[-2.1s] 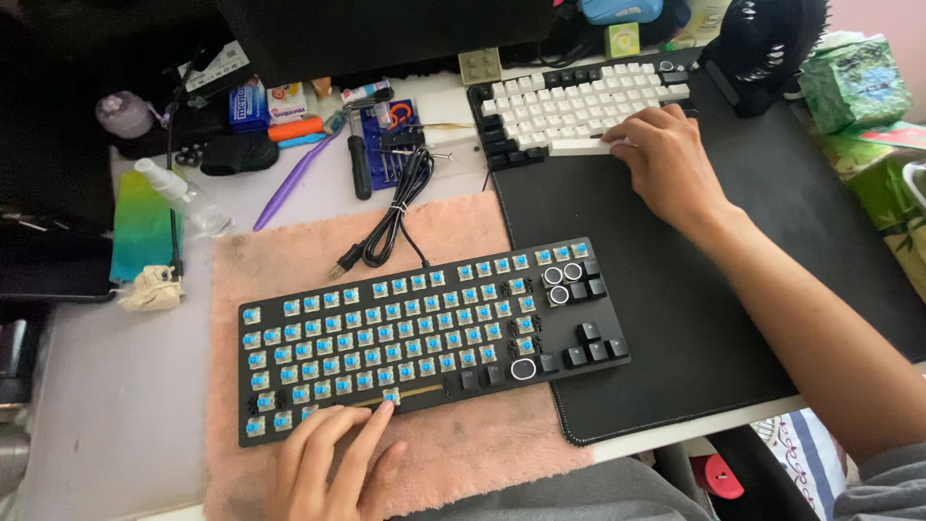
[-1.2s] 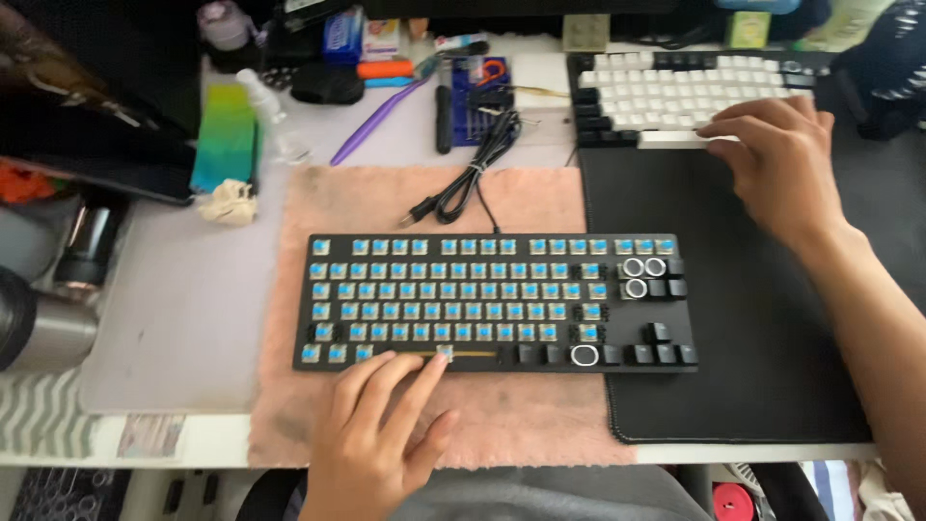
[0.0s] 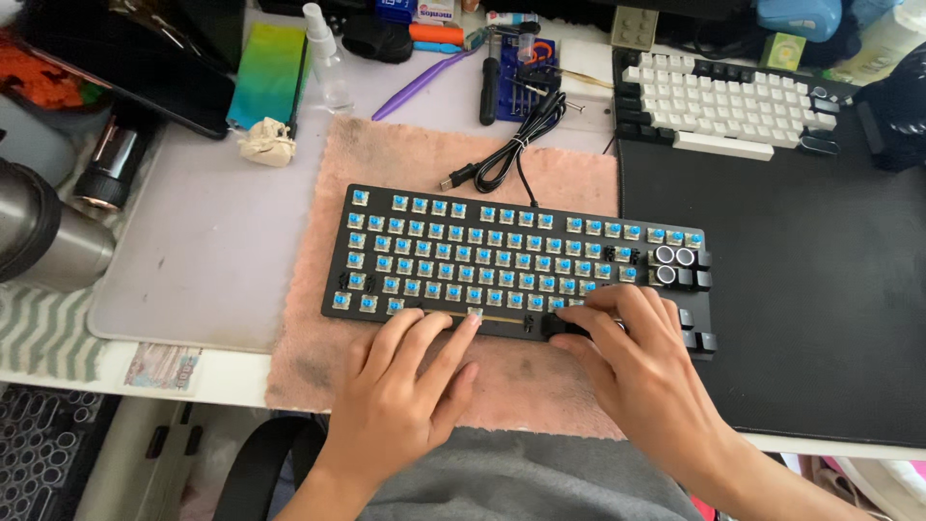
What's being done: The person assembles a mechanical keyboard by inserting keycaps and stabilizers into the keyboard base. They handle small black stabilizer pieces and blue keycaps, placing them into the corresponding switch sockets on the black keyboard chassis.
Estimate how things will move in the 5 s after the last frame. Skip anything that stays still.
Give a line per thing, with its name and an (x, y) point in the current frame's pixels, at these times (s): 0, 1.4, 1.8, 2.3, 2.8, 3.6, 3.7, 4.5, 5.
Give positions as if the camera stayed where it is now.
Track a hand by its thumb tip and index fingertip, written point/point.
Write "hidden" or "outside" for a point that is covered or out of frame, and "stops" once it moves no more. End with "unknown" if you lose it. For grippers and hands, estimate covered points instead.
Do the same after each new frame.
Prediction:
pair of black keycaps: (561, 327) (784, 175) (790, 165) (787, 153) (793, 152) (801, 149) stops
round silver-rimmed keycap: (613, 331) (613, 331) (613, 331) (613, 331) (613, 331) (630, 326) (660, 299) (820, 158) (826, 151)
right hand: (560, 345)/(562, 311) (794, 178)/(801, 164) (799, 167)/(800, 152) (791, 155)/(796, 142) (809, 161)/(810, 142) (649, 324)/(638, 323) (680, 294)/(676, 302) (825, 164)/(825, 160) (837, 163)/(842, 154)

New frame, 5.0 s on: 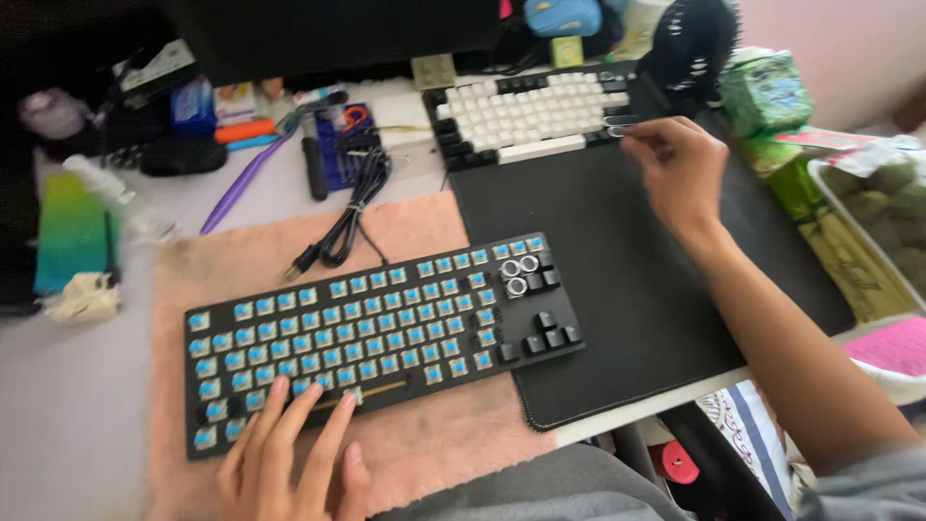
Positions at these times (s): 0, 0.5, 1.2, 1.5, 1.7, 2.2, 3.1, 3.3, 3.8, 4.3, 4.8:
black keycap: (508, 352) (508, 359) (645, 137) (640, 131) stops
black arrow keycap: (572, 334) (572, 334) (572, 334) (572, 334) (572, 334) (572, 334) hidden hidden (575, 331) (576, 332) (589, 321)
left hand: (345, 442)/(351, 398) (345, 445)/(353, 400) (347, 445)/(350, 395) (344, 444)/(347, 396) (344, 445)/(348, 398) (346, 439)/(351, 399) (559, 361)/(556, 318) (552, 361)/(548, 316) (550, 356)/(546, 332) stops
right hand: (627, 141)/(626, 133) (504, 374)/(498, 349) (642, 150)/(651, 126) (638, 145)/(646, 121) (637, 140)/(640, 118) (569, 245)/(581, 257) (558, 349)/(548, 331) (559, 349)/(544, 327) (567, 344)/(565, 314) (573, 342)/(567, 324) (583, 347)/(581, 314)

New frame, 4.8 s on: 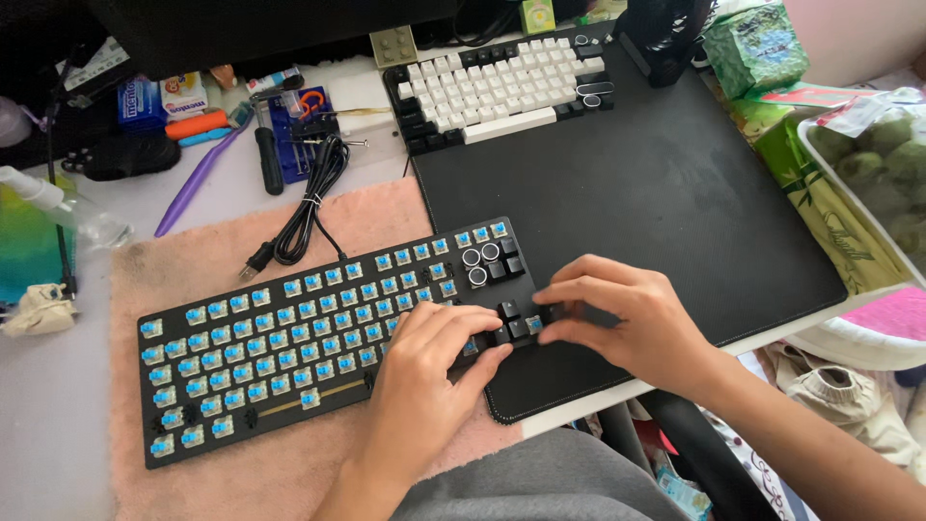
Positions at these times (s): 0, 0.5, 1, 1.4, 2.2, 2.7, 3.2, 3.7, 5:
black arrow keycap: (547, 311) hidden hidden hidden (622, 208) (622, 208) (622, 208) (625, 206) (615, 214)
black arrow keycap: (518, 329) (515, 333) (515, 329) (549, 286) (606, 212) stops
black arrow keycap: (499, 336) (499, 336) (499, 336) (499, 336) (496, 331) (495, 328) (588, 247) (582, 218) (597, 209)
black arrow keycap: (508, 310) (508, 310) (508, 310) (508, 310) (508, 310) (506, 307) (627, 171) (601, 196) (603, 195)
left hand: (507, 347)/(500, 325) (503, 347)/(496, 325) (502, 350)/(491, 338) (506, 350)/(496, 330) (500, 341)/(494, 321) (502, 336)/(493, 323) (599, 255)/(598, 237) (591, 225)/(579, 229) (387, 366)/(381, 330)
right hand: (540, 338)/(537, 304) (528, 343)/(501, 319) (520, 341)/(515, 324) (544, 290)/(547, 275) (599, 240)/(586, 195) (516, 311)/(501, 300) (628, 182)/(622, 166) (618, 183)/(596, 180) (581, 214)/(594, 183)

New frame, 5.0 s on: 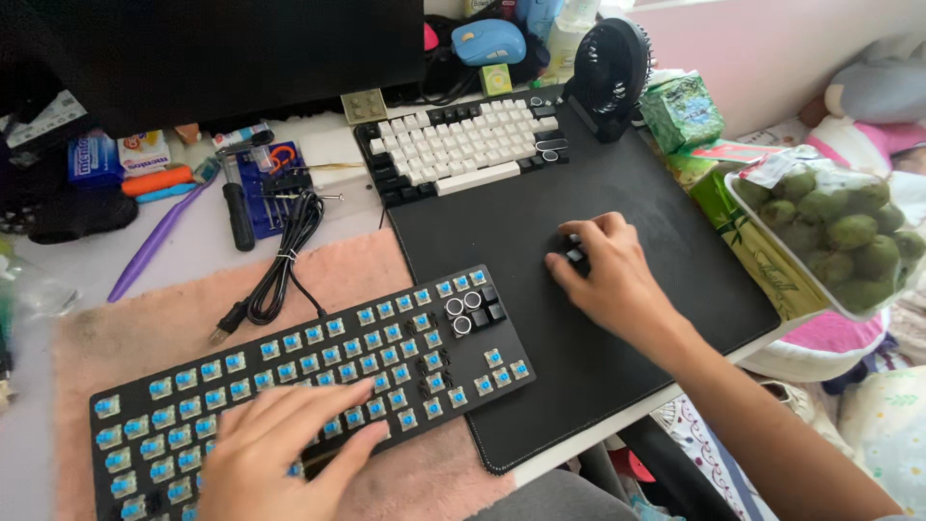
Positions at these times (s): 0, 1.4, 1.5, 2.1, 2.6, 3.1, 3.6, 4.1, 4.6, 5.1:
black arrow keycap: (583, 260) (599, 162) (597, 159) stops
black arrow keycap: (574, 256) (589, 161) stops
black arrow keycap: (564, 255) (581, 164) (579, 162) (569, 157) stops
black arrow keycap: (569, 242) (586, 154) (586, 152) (577, 146) stops
round silver-rimmed keycap: (472, 300) (472, 300) (472, 300) (472, 300) (472, 300) (466, 299) (454, 284) hidden hidden hidden
left hand: (380, 427)/(372, 389) (290, 482)/(288, 428) (290, 487)/(287, 430) (279, 467)/(273, 437) (450, 363)/(446, 326) (466, 341)/(463, 311) (468, 340)/(441, 291) (473, 361)/(425, 264) (471, 356)/(439, 284) (461, 349)/(450, 307)
right hand: (552, 261)/(560, 231) (579, 170)/(578, 148) (576, 165)/(577, 142) (577, 160)/(574, 144) (466, 345)/(451, 320) (462, 313)/(461, 304) (471, 288)/(456, 289) (482, 330)/(465, 346) (509, 294)/(504, 314) (582, 108)/(576, 122)

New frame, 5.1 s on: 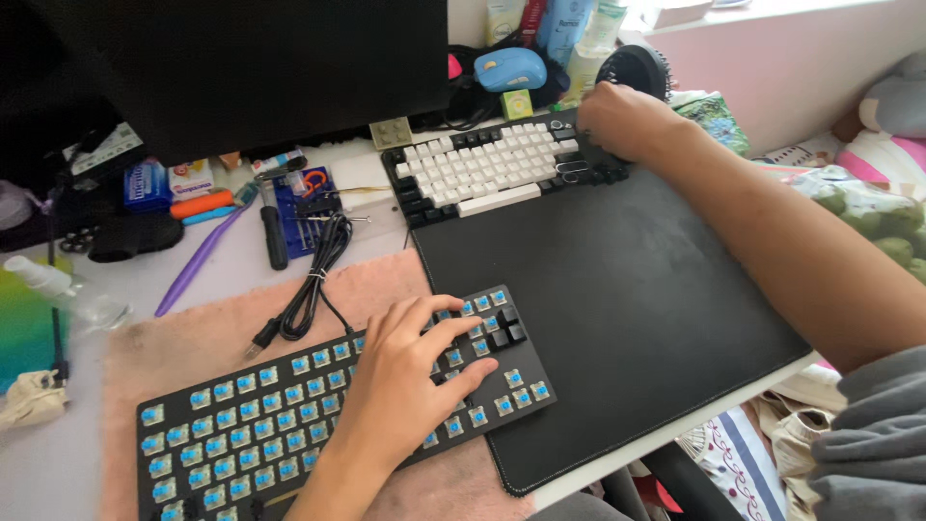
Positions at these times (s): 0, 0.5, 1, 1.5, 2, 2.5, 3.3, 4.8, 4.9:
black keyboard base with blue switches: (344, 410) (344, 410) (344, 410) (344, 410) (344, 410) (344, 410) (344, 410) (377, 401) (364, 412)
bunch of three black keycaps: (509, 329) (509, 329) (509, 329) (500, 336) (501, 336) (499, 341) (593, 140) hidden hidden
left hand: (488, 365)/(478, 324) (490, 363)/(473, 322) (490, 366)/(463, 305) (490, 367)/(468, 324) (492, 367)/(472, 323) (491, 368)/(471, 325) (493, 368)/(470, 326) (101, 520)/(111, 455) (91, 520)/(99, 460)
right hand: (607, 129)/(601, 143) (610, 128)/(602, 137) (498, 341)/(468, 309) (503, 353)/(486, 332) (510, 340)/(496, 335) (503, 352)/(491, 336) (601, 144)/(606, 143) (531, 317)/(526, 330) (525, 326)/(543, 374)

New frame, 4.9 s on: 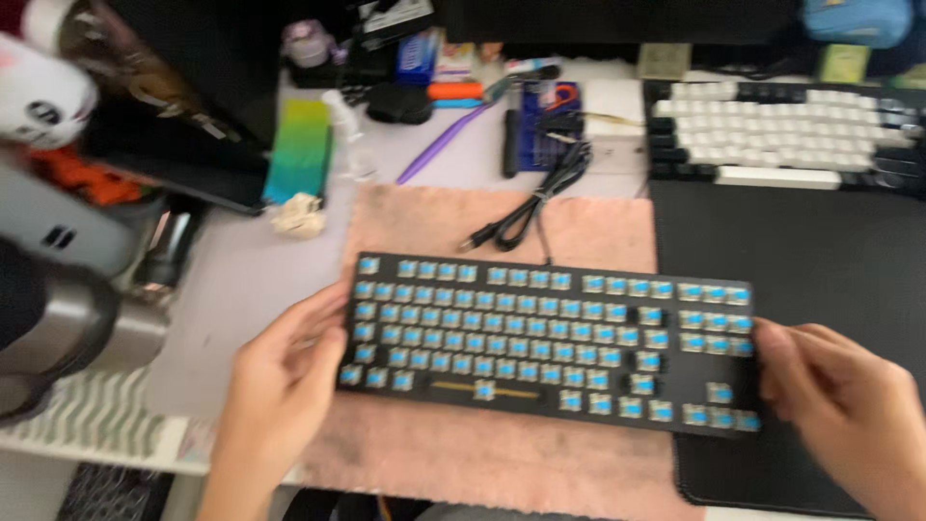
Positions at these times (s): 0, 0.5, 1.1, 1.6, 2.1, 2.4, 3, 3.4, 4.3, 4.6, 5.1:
black keyboard base with blue switches: (550, 344) (542, 341) (509, 346) (511, 351) (528, 352) stops
small metal screwdriver: hidden (612, 132) (610, 109) (365, 248) (312, 248) (314, 245) (317, 228) (331, 232) (327, 253) (354, 253) (407, 253)
left hand: (337, 332)/(347, 288) (353, 298)/(360, 256) (286, 281)/(314, 260) (269, 299)/(298, 276) (279, 301)/(302, 276) (276, 286)/(299, 260) (341, 247)/(345, 261) (359, 251)/(347, 249) (332, 277)/(353, 275) (346, 270)/(320, 299) (359, 265)/(356, 275)
right hand: (767, 336)/(760, 396) (651, 166)/(636, 149) (637, 123)/(620, 100) (381, 226)/(386, 221) (313, 223)/(323, 218) (315, 222)/(324, 212) (312, 232)/(322, 222) (335, 245)/(340, 237) (381, 223)/(353, 237) (399, 237)/(355, 269) (417, 248)/(426, 249)

